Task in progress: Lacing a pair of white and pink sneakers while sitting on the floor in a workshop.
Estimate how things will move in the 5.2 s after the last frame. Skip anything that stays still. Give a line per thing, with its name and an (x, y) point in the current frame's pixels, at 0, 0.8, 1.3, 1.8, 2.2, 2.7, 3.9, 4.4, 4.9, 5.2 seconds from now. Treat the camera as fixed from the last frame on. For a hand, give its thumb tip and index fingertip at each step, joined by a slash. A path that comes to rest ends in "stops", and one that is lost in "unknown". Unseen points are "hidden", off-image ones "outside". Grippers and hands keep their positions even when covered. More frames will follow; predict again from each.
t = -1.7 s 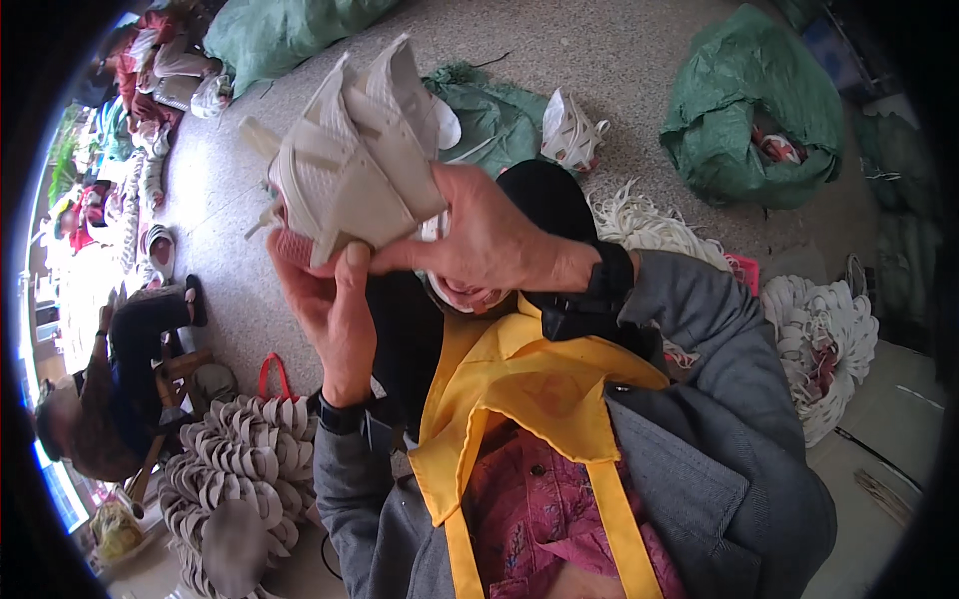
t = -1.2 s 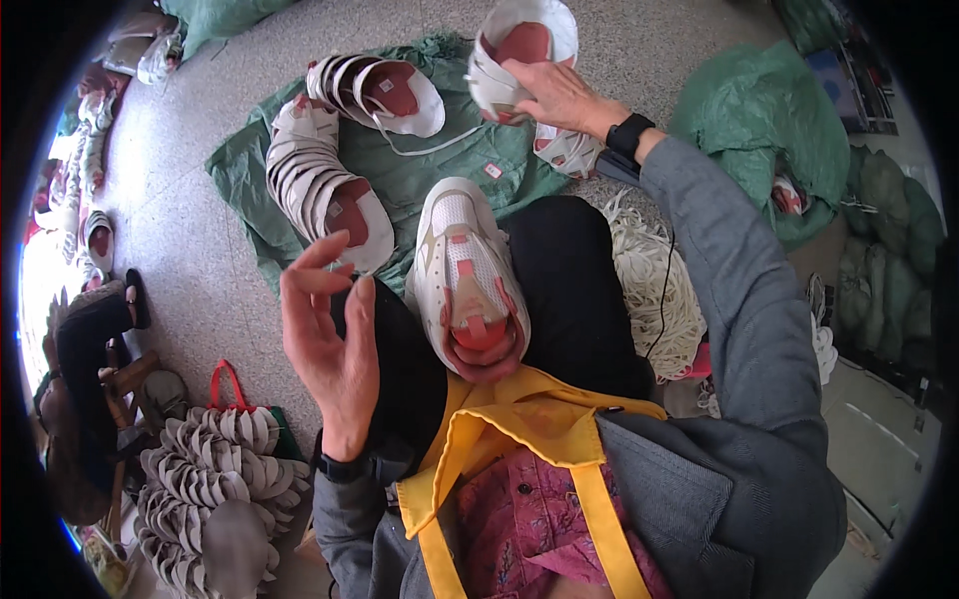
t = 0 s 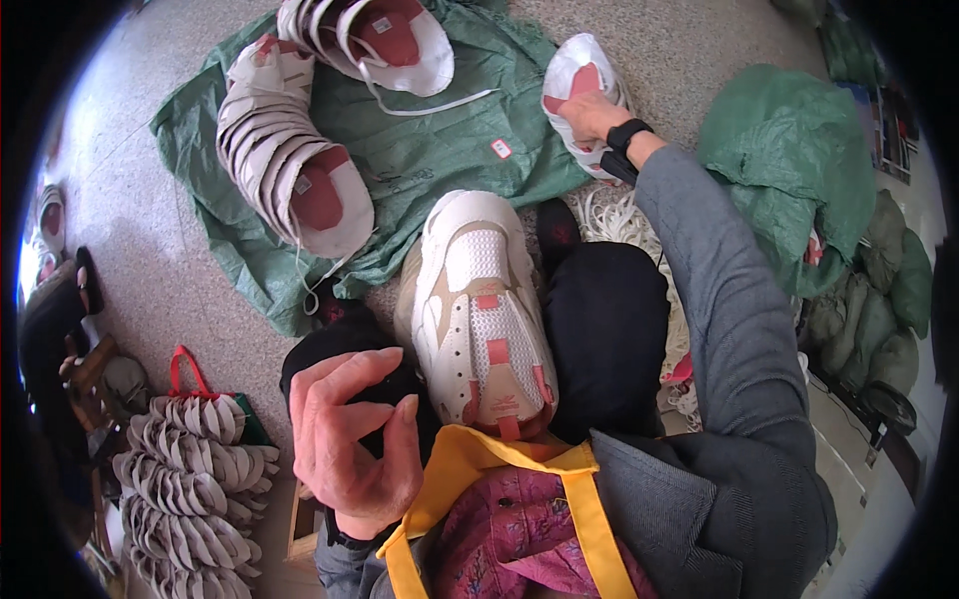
stack of laced white shoe uppers: (584, 102) (613, 134) stops
stack of unlaced white and pink shoe uppers: (479, 314) (479, 314) (471, 298) (460, 310) (470, 323) (461, 299) (469, 316) (483, 320) (464, 324) (458, 325)
left hand: (406, 394)/(384, 412) (448, 386)/(424, 385) (451, 358)/(429, 355) (442, 363)/(422, 342) (463, 385)/(443, 353) (446, 342)/(412, 333) (471, 401)/(442, 382) (463, 397)/(458, 375) (443, 400)/(429, 365) (432, 400)/(422, 362)
right hand: (586, 133)/(575, 121) (553, 176)/(535, 131) (520, 371)/(523, 298) (512, 386)/(517, 310) (531, 402)/(522, 323) (514, 369)/(518, 302) (541, 373)/(536, 335) (540, 382)/(533, 360) (641, 358)/(641, 346) (623, 309)/(627, 296)

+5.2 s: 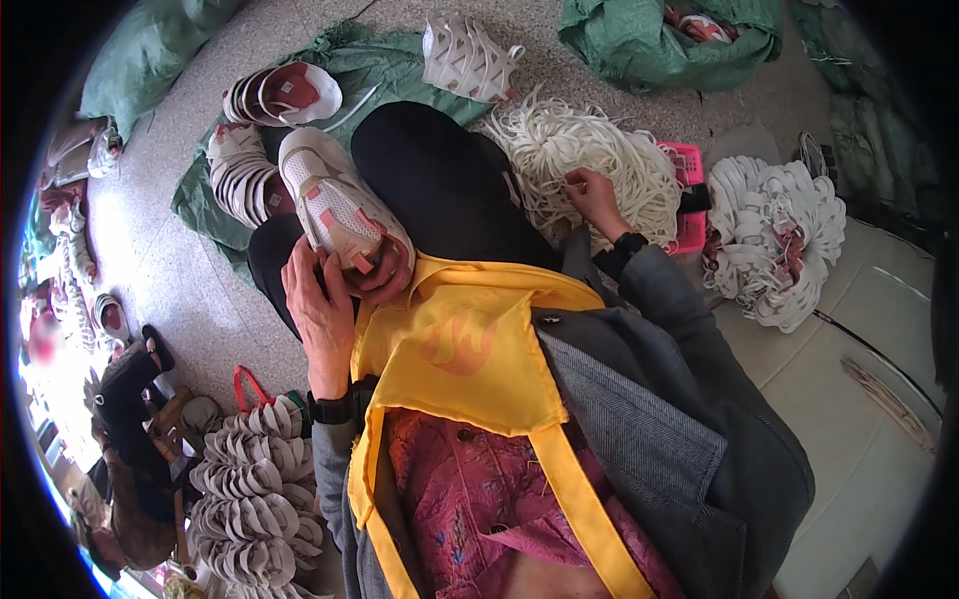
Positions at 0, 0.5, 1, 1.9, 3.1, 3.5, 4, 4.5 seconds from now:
white shoelace: hidden (566, 171) (515, 84) (403, 195) (412, 158) (406, 158) (405, 162) (349, 177)
left hand: (327, 260)/(312, 235) (322, 255)/(311, 234) (322, 254)/(304, 233) (324, 284)/(322, 291) (330, 238)/(315, 251) (338, 247)/(324, 250) (338, 247)/(326, 257) (323, 198)/(301, 211)
right hand: (566, 186)/(566, 174) (559, 181)/(560, 176) (526, 89)/(522, 95) (512, 106)/(514, 108) (381, 208)/(380, 201) (382, 212)/(381, 204) (385, 211)/(386, 204) (355, 176)/(361, 169)

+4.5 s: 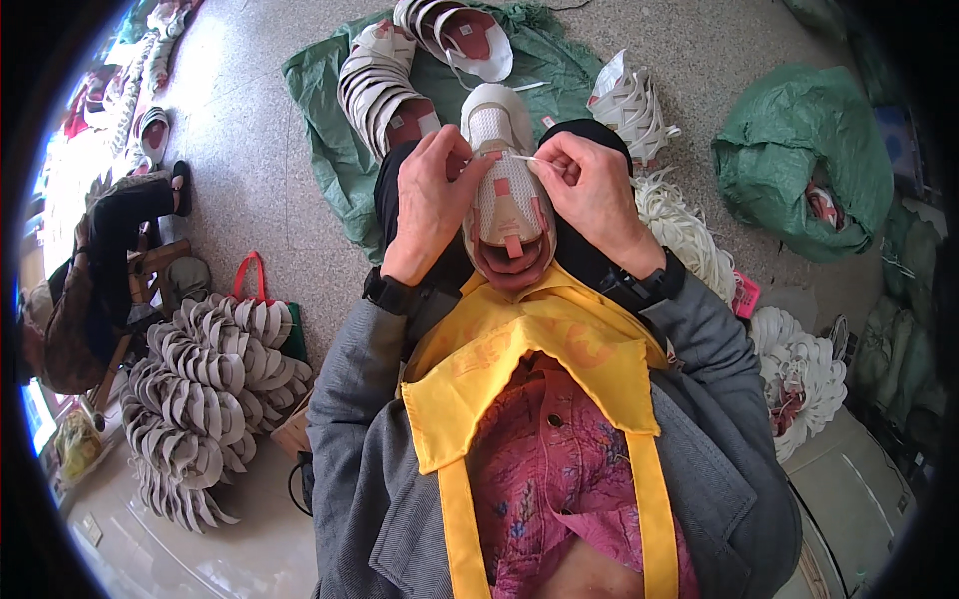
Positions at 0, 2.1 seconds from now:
white shoelace: (530, 159) (599, 152)
right hand: (536, 163)/(546, 160) (512, 143)/(515, 140)

